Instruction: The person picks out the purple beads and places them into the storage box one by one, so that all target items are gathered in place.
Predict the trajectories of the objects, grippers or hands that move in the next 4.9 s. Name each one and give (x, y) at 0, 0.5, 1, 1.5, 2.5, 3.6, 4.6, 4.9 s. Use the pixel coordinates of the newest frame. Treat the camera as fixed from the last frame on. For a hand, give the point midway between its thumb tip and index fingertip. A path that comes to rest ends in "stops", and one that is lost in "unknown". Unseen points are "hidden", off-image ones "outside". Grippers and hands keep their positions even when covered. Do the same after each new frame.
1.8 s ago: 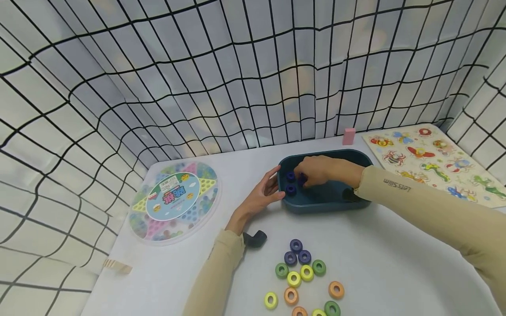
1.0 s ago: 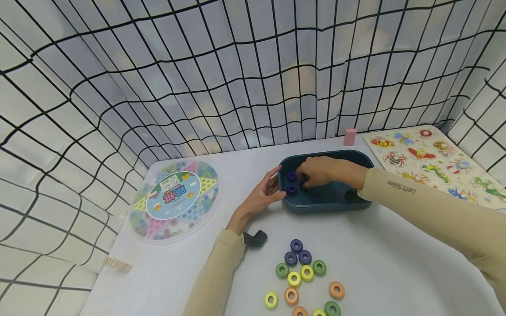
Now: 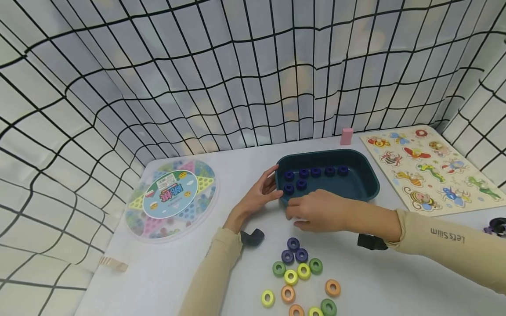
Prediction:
purple ring bead: (301, 255) (301, 256) (307, 249) (321, 238) (323, 212) (314, 176) (313, 179) (313, 180)
right hand: (283, 224) (290, 257) (296, 252) (309, 243) (309, 218) (301, 181) (301, 183) (297, 186)

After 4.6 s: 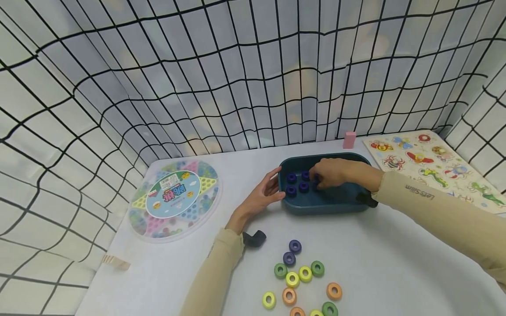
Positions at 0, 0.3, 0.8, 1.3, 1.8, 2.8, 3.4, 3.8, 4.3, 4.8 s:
purple ring bead: (295, 247) (295, 247) (295, 247) (294, 245) (297, 245) (316, 237) (327, 218) (330, 196) (331, 179) (328, 177)
right hand: (303, 185) (300, 188) (285, 213) (284, 245) (287, 249) (304, 241) (314, 222) (316, 199) (318, 181) (315, 178)

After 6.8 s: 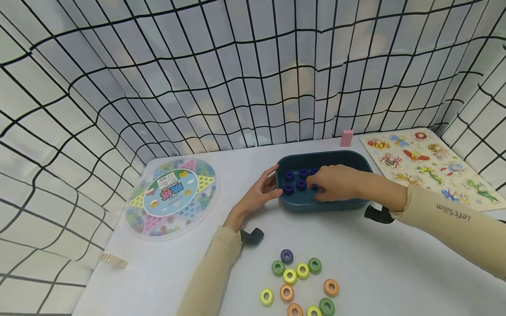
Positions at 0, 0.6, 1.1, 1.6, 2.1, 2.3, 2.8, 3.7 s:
purple ring bead: (286, 256) (286, 256) (286, 255) (286, 252) (295, 237) (305, 223) (327, 198) (343, 177)
right hand: (301, 195) (284, 232) (277, 254) (278, 254) (285, 239) (294, 227) (315, 199) (331, 180)

